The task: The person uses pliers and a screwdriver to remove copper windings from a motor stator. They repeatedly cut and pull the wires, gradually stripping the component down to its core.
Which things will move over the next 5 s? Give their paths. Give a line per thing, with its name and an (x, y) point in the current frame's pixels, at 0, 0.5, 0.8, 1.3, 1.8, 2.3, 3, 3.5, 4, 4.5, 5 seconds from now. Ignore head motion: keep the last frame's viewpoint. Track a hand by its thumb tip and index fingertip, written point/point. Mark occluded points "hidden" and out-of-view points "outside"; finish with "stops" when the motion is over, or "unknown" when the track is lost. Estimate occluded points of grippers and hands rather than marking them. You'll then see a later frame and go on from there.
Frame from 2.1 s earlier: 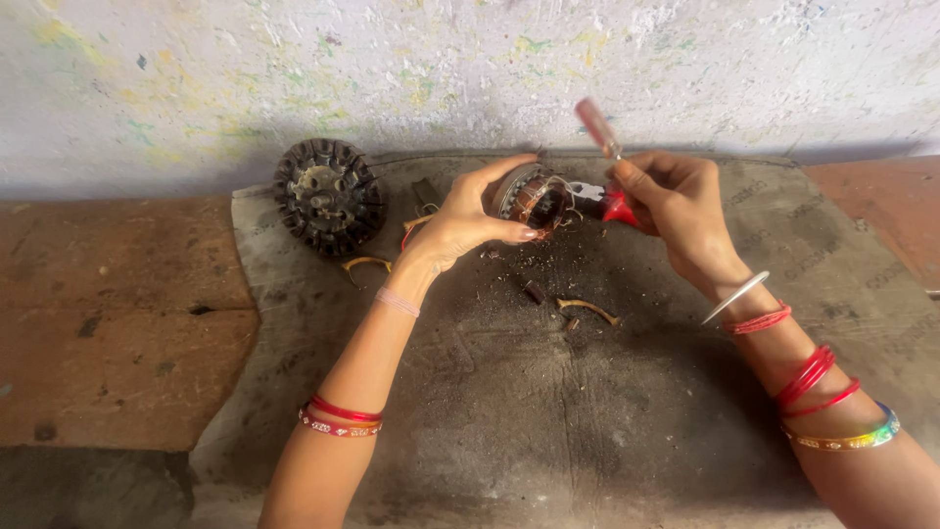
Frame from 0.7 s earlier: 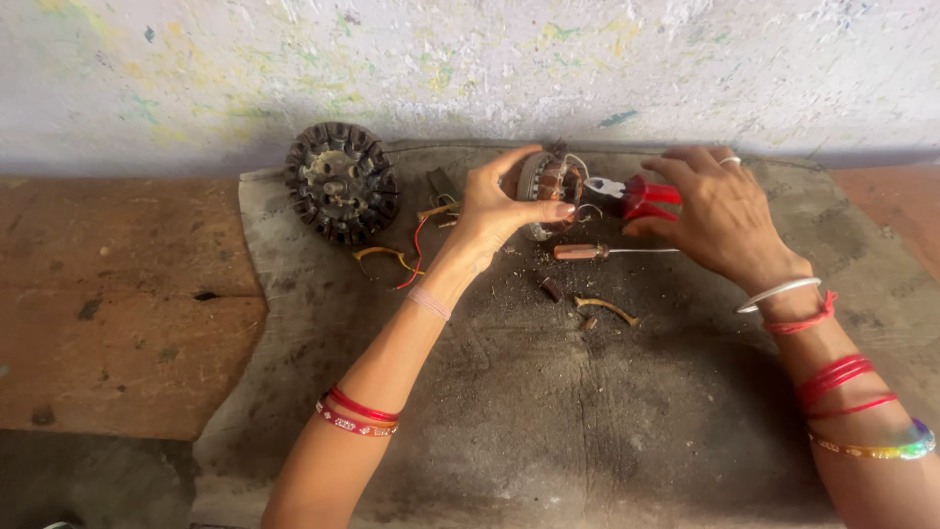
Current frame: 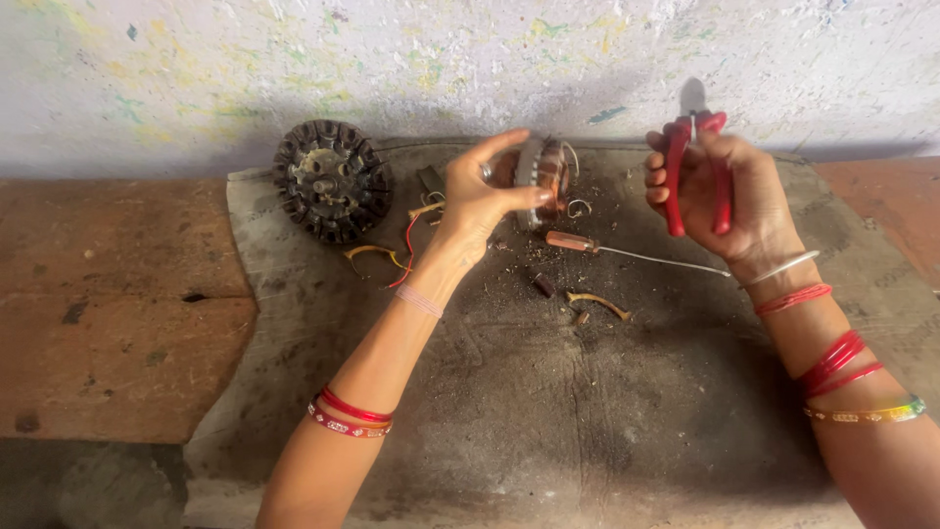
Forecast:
red-handled pliers: (696, 147) (617, 177) (621, 174) (613, 180) (614, 181) (612, 183) (624, 181) (612, 185) (616, 183) (611, 187) (618, 181)
left hand: (543, 203)/(529, 134) (536, 194)/(519, 132) (541, 200)/(522, 137) (550, 196)/(530, 132) (556, 201)/(529, 136) (567, 199)/(532, 135) (542, 187)/(519, 138) (554, 206)/(541, 140) (555, 211)/(548, 141) stops
right hand: (701, 140)/(668, 136) (630, 199)/(630, 169) (631, 210)/(638, 137) (625, 201)/(629, 138) (630, 196)/(635, 143) (628, 197)/(633, 147) (641, 207)/(642, 150) (644, 220)/(628, 159) (650, 211)/(626, 156) (644, 217)/(622, 161) (629, 216)/(624, 158)

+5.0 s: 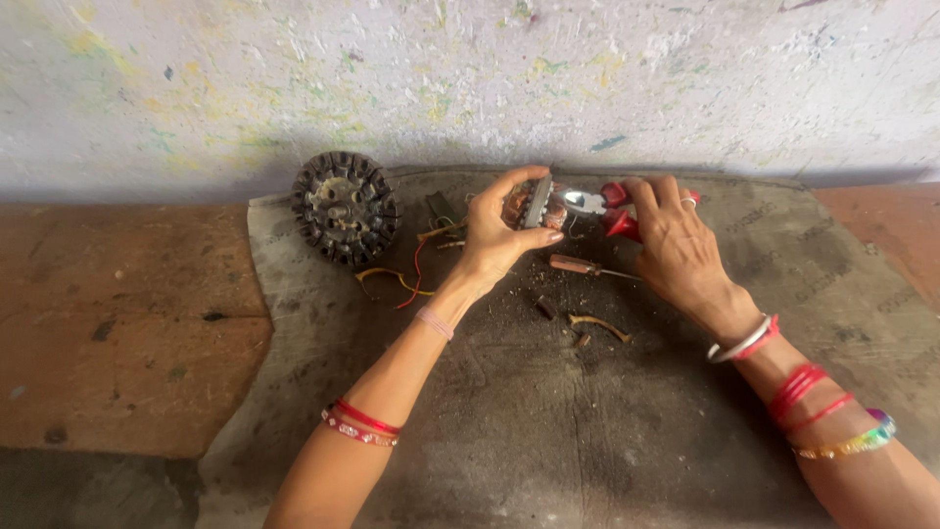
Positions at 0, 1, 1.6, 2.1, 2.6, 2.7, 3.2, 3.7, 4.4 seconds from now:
small motor stator with copper windings: (536, 207) (540, 213) (545, 227) (550, 232) (559, 239) (562, 244) (553, 246) stops
red-handled pliers: (617, 209) (617, 212) (606, 238) (607, 239) (620, 202) (618, 205) (616, 212) (609, 213) (606, 218)
left hand: (557, 238)/(550, 173) (557, 243)/(556, 179) (549, 239)/(546, 182) (541, 227)/(546, 187) (550, 212)/(561, 193) (560, 220)/(561, 197) (542, 192)/(545, 186) (562, 195)/(559, 192) (564, 195)/(562, 192)
right hand: (629, 242)/(623, 188) (652, 219)/(637, 186) (598, 259)/(601, 250) (589, 263)/(595, 273) (635, 215)/(645, 192) (638, 218)/(642, 191) (632, 234)/(622, 182) (621, 224)/(624, 173) (635, 221)/(629, 190)

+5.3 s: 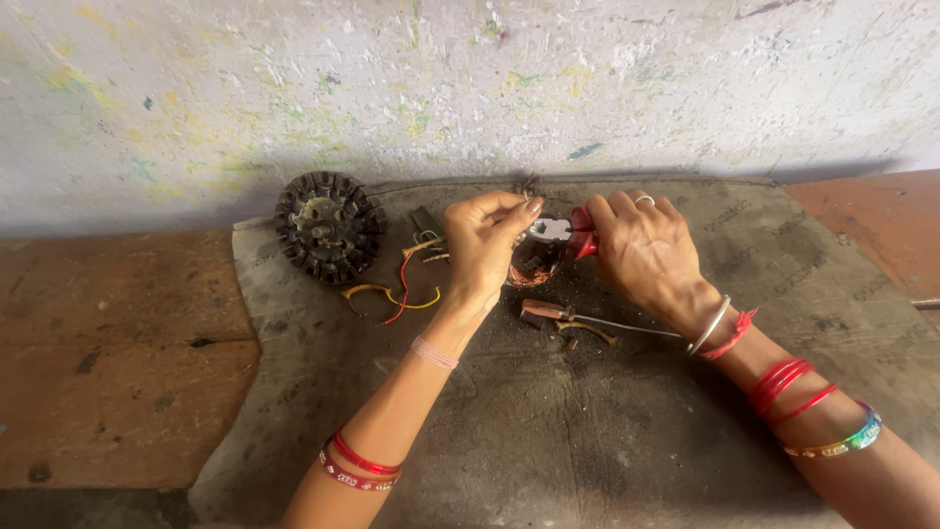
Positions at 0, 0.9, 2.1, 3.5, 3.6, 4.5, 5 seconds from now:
small motor stator with copper windings: (532, 262) (532, 262) (537, 251) (524, 251) (517, 251) (518, 246) (511, 244)
screwdriver with pinkish handle: (570, 314) (570, 314) (570, 314) (561, 322) (559, 296) (606, 236) (592, 232)
left hand: (538, 207)/(536, 207) (526, 235)/(527, 209) (562, 261)/(551, 213) (527, 244)/(524, 200) (524, 244)/(518, 196) (518, 222)/(520, 195) (508, 224)/(515, 202)
right hand: (587, 226)/(603, 219) (597, 242)/(618, 222) (569, 234)/(560, 219) (546, 328)/(560, 306) (566, 303)/(555, 291) (637, 214)/(682, 209) (627, 213)/(621, 208)

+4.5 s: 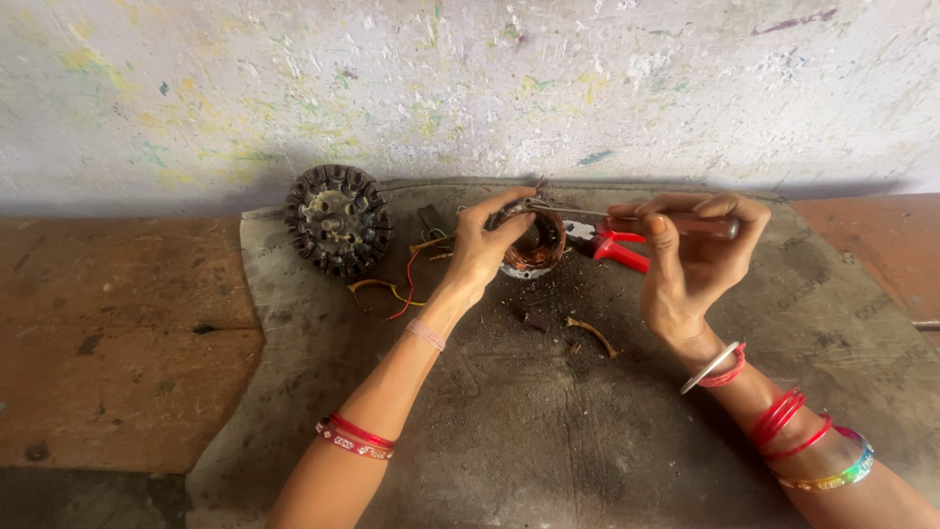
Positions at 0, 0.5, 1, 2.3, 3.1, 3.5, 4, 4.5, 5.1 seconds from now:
small motor stator with copper windings: (532, 242) (526, 240) (493, 232) (500, 232) stops
screwdriver with pinkish handle: (640, 219) (634, 214) (564, 236) (582, 241) (608, 213) (610, 220) (606, 226) stops
left hand: (531, 220)/(534, 194) (521, 222)/(530, 200) (478, 236)/(491, 189) (482, 232)/(479, 159) (503, 198)/(501, 186) (513, 227)/(499, 226) (501, 198)/(492, 211) (505, 210)/(497, 219) (525, 263)/(518, 224)
right hand: (655, 214)/(699, 211) (643, 213)/(637, 208) (599, 243)/(570, 220) (605, 245)/(585, 238) (620, 221)/(619, 216) (618, 225)/(618, 217) (611, 231)/(609, 225) stops

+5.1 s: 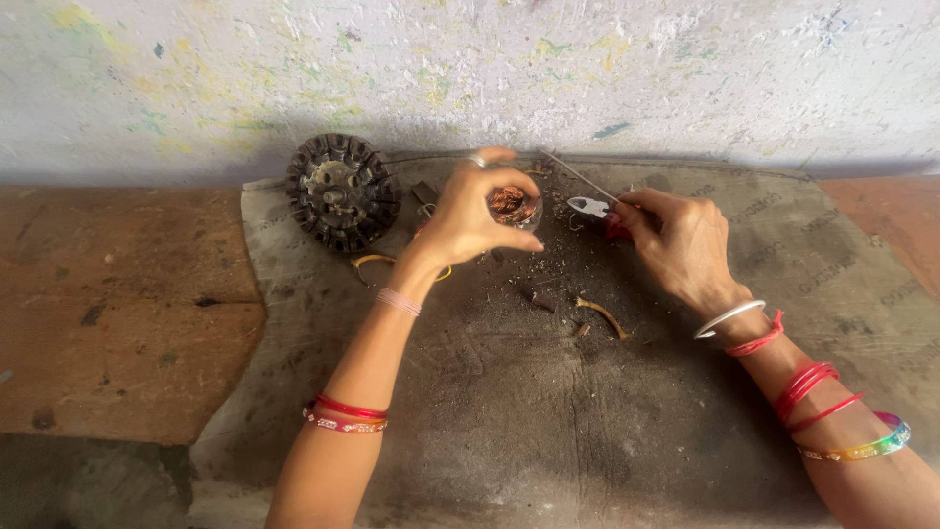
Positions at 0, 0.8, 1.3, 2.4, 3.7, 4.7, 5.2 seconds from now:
small motor stator with copper windings: (511, 204) (511, 204) (507, 210) (548, 216) (557, 220) stops
screwdriver with pinkish handle: (618, 201) (602, 207) (713, 229) stops
left hand: (532, 240)/(526, 199) (507, 154)/(510, 134) (517, 252)/(509, 181) (539, 194)/(534, 200) (552, 194)/(549, 200) (518, 163)/(519, 149) (548, 201)/(541, 198)
right hand: (624, 207)/(619, 204) (589, 211)/(586, 196) (541, 217)/(538, 199) (582, 190)/(576, 181) (588, 183)/(595, 161) (620, 163)/(623, 143) (636, 154)/(633, 146)

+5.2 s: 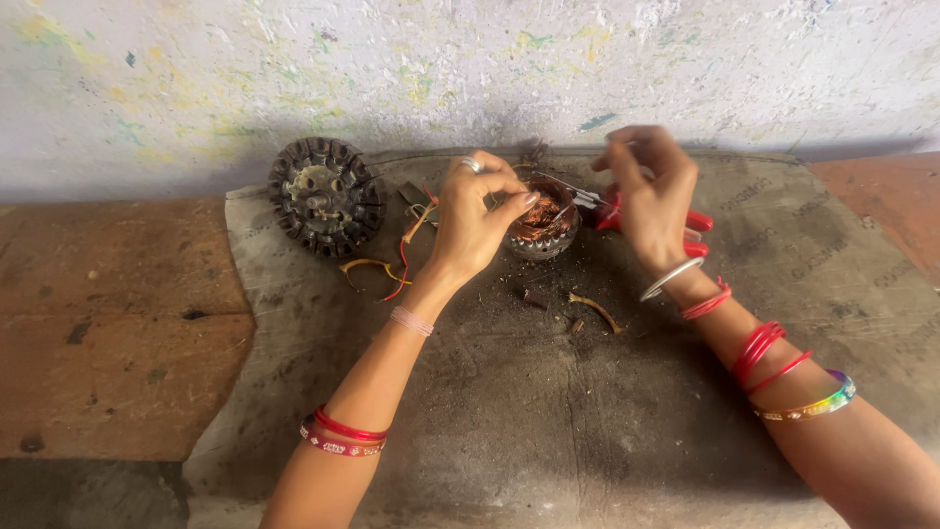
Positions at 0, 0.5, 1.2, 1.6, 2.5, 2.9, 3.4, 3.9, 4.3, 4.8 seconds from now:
red-handled pliers: (611, 210) (611, 210) (611, 210) (611, 210) (613, 216) (617, 193) (625, 181) (683, 86) (677, 101) (615, 139)
left hand: (531, 200)/(524, 197) (514, 173)/(517, 169) (514, 176)/(528, 170) (534, 208)/(527, 161) (547, 237)/(535, 188) (526, 196)/(524, 203) (518, 182)/(522, 201) (549, 233)/(533, 181) (497, 172)/(506, 169) (553, 252)/(525, 217)
right hand: (616, 150)/(613, 142) (517, 254)/(530, 188) (523, 245)/(550, 167) (593, 161)/(584, 150) (632, 263)/(629, 197) (644, 216)/(661, 224) (649, 188)/(651, 192) (704, 104)/(723, 62) (676, 128)/(677, 117) (632, 153)/(640, 141)

